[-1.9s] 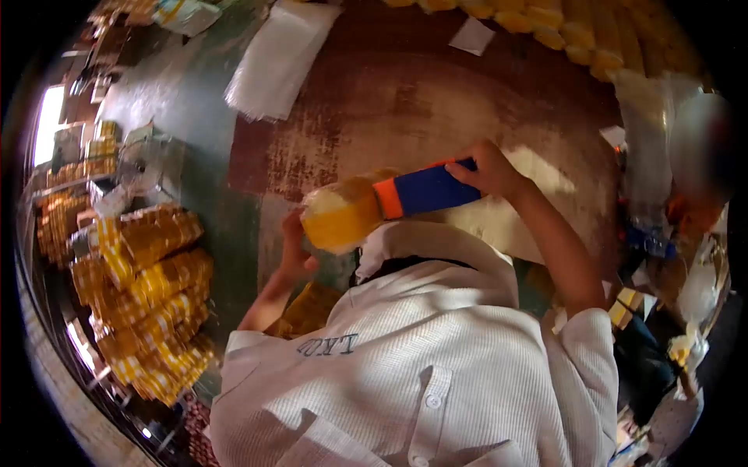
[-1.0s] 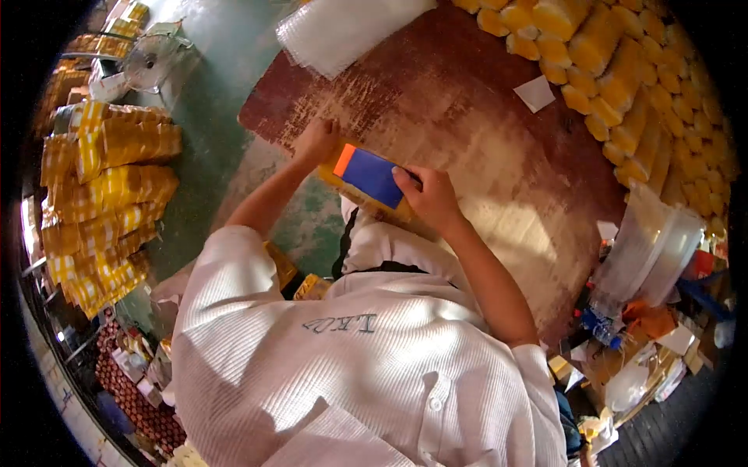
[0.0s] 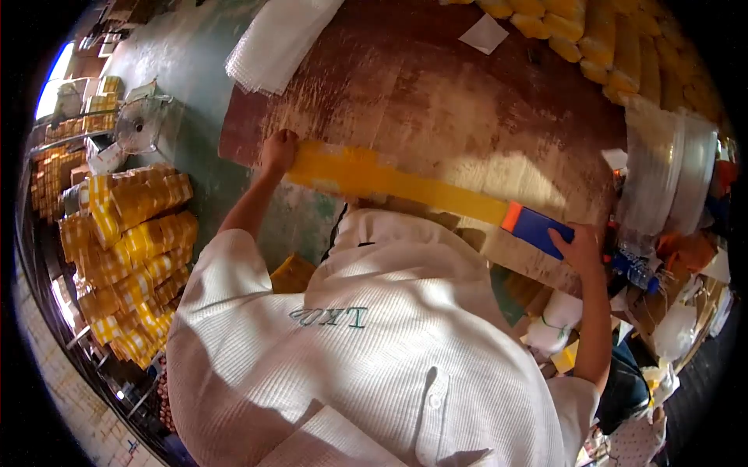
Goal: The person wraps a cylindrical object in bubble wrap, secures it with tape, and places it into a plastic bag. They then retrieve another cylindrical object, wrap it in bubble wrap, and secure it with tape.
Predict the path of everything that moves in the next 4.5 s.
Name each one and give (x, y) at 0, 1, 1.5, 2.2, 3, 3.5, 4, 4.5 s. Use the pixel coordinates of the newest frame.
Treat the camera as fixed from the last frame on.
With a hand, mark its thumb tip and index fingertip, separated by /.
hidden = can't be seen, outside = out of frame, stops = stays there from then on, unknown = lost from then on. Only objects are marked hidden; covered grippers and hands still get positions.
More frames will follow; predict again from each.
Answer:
blue and orange tape dispenser: (540, 230) (566, 262) (591, 313) (583, 271) (554, 262) (580, 255) (577, 252) (601, 267)
bubble-wrapped cylinder with yellow tape: (337, 168) (408, 179) (543, 241) (525, 236) (493, 210) (508, 212) (529, 225) (527, 222)
left hand: (290, 132)/(294, 139) (431, 220)/(470, 180) (533, 270)/(574, 249) (480, 244)/(521, 180) (438, 212)/(450, 174) (463, 216)/(472, 176) (506, 241)/(541, 202) (506, 239)/(533, 203)
right hand: (551, 234)/(559, 227) (573, 266)/(580, 261) (595, 318)/(597, 316) (594, 285)/(591, 270) (565, 256)/(571, 255) (588, 255)/(595, 248) (579, 249)/(591, 253) (598, 265)/(611, 269)

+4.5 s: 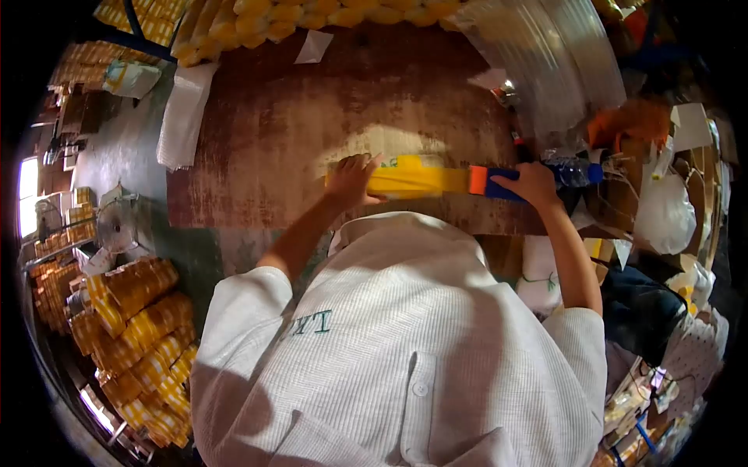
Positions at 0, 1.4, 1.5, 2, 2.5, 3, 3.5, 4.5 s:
blue and orange tape dispenser: (503, 182) (465, 175) (469, 177) (480, 179) (489, 175) (479, 188) (468, 176) (492, 167)
bubble-wrapped cylinder with yellow tape: (388, 176) (396, 173) (399, 174) (397, 170) (407, 164) (385, 184) (377, 181) (379, 182)
left hand: (379, 201)/(380, 157) (380, 197)/(382, 155) (381, 198)/(383, 157) (439, 193)/(443, 162) (436, 189)/(437, 157) (422, 200)/(432, 176) (440, 204)/(436, 179) (433, 189)/(426, 171)
right hand: (493, 181)/(522, 180) (455, 166)/(478, 161) (461, 169)/(486, 165) (455, 172)/(477, 166) (480, 165)/(507, 170) (450, 184)/(477, 181) (436, 184)/(441, 173) (486, 165)/(501, 166)

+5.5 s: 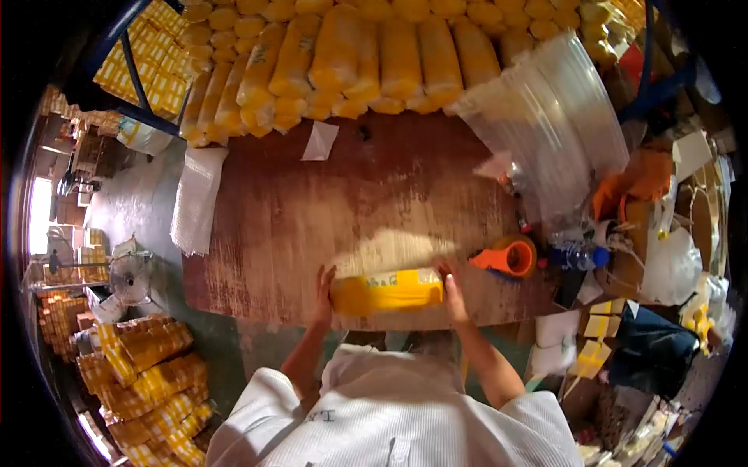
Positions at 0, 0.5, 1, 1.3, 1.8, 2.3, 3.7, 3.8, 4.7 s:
bubble-wrapped cylinder with yellow tape: (387, 291) (392, 298) (394, 128) (345, 32) (363, 52) hidden hidden hidden hidden
left hand: (318, 281)/(329, 271) (344, 274)/(349, 260) (241, 299)/(235, 265) (254, 323)/(253, 308) (309, 331)/(317, 317) (416, 435)/(432, 431) unknown
right hand: (444, 275)/(435, 262) (467, 294)/(439, 286) (443, 183)/(419, 164) (415, 70)/(392, 62) (425, 312)/(410, 310) (413, 433)/(418, 433) outside outside outside

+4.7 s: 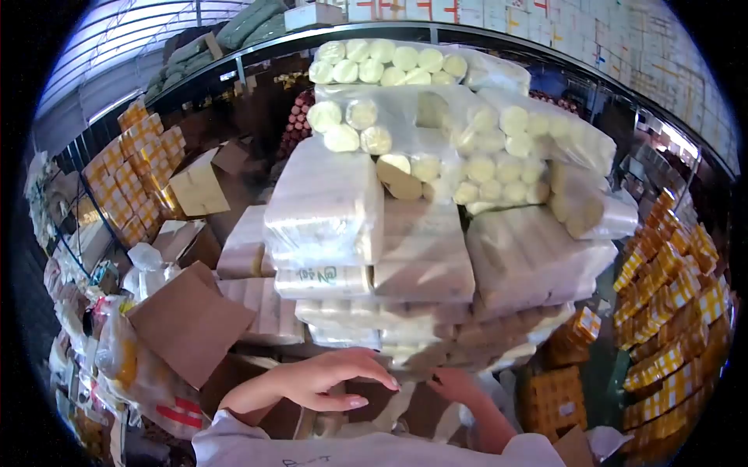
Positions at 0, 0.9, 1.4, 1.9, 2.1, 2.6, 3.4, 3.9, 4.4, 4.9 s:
paper-wrapped noodle cylinder: (362, 113) (362, 113) (362, 113) (377, 113) (393, 108) (406, 114) (425, 127) (435, 146) (444, 172) (441, 173)
left hand: (365, 401)/(392, 382) (397, 160)/(406, 146) (390, 145)/(398, 135) (348, 119)/(381, 118) (345, 119)/(375, 117) (363, 122)/(386, 128) (379, 131)/(394, 136) (380, 132)/(396, 137) (382, 135)/(398, 142) (390, 142)/(401, 146)
right hand: (429, 384)/(430, 374) (440, 152)/(438, 140) (380, 121)/(377, 100) (378, 110)/(379, 100) (395, 96)/(393, 94) (427, 105)/(415, 107) (418, 147)/(443, 128) (457, 171)/(450, 165) (452, 202)/(441, 192) (455, 206)/(446, 194)

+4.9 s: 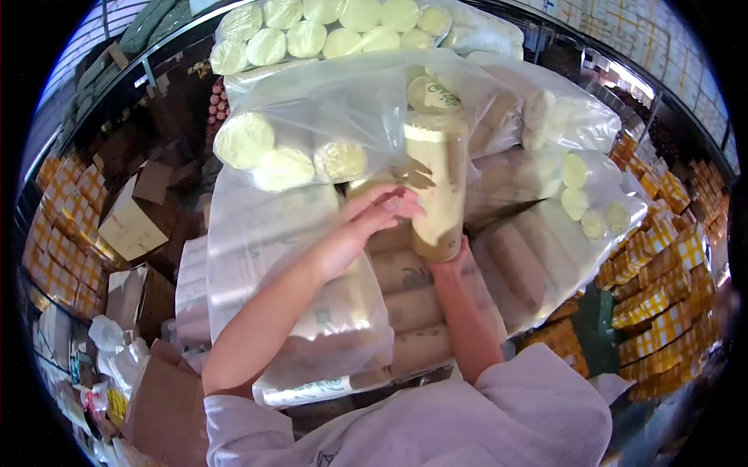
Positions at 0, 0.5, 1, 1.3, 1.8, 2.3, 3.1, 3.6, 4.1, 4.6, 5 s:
paper-wrapped noodle cylinder: (436, 184) (405, 213) (407, 215) (447, 205) (457, 220) (470, 465) outside hidden hidden hidden hidden
left hand: (395, 200)/(410, 195) (421, 230)/(348, 151) (411, 220)/(390, 154) (485, 222)/(462, 153) (530, 303)/(482, 230) outside unknown
right hand: (464, 232)/(447, 213) (450, 235)/(421, 219) (443, 232)/(405, 214) (448, 223)/(424, 201) (432, 270)/(403, 248) (358, 443)/(328, 456) outside unknown

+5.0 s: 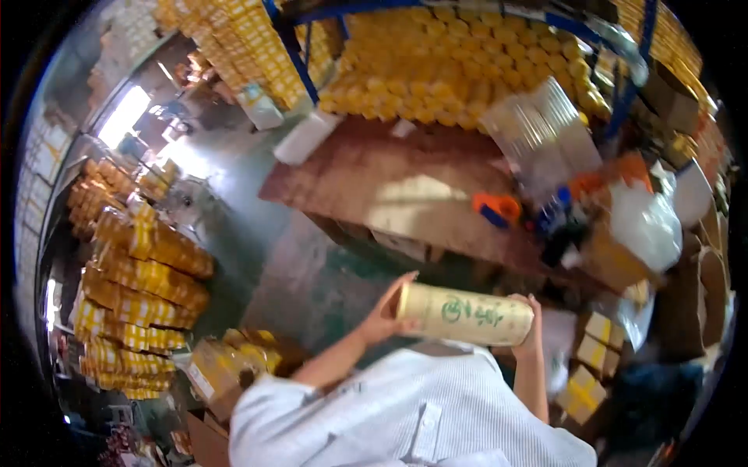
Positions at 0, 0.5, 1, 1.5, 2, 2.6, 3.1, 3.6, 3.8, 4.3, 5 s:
paper-wrapped noodle cylinder: (464, 314) (394, 265) (413, 261) (421, 225) (421, 221) (423, 221) (423, 214) (424, 217) (424, 217) (424, 217) hidden
bubble wrap sleeve: hidden hidden hidden hidden hidden hidden hidden (311, 137) (311, 132) (354, 139) (429, 191)
left hand: (419, 325)/(413, 274) (351, 238)/(366, 241) (394, 227)/(396, 230) (386, 206)/(391, 212) (407, 218)/(414, 188) (330, 167)/(332, 161) (290, 161)/(289, 156) (288, 165)/(286, 163) (288, 135)/(287, 135) (357, 132)/(355, 132) (402, 196)/(418, 177)
right hand: (534, 297)/(513, 299) (427, 223)/(420, 230) (449, 237)/(440, 242) (446, 204)/(443, 213) (430, 211)/(421, 190) (413, 205)/(407, 185) (375, 195)/(396, 188) (360, 217)/(376, 206) (361, 224)/(377, 215) (357, 189)/(374, 176) (413, 186)/(431, 174)

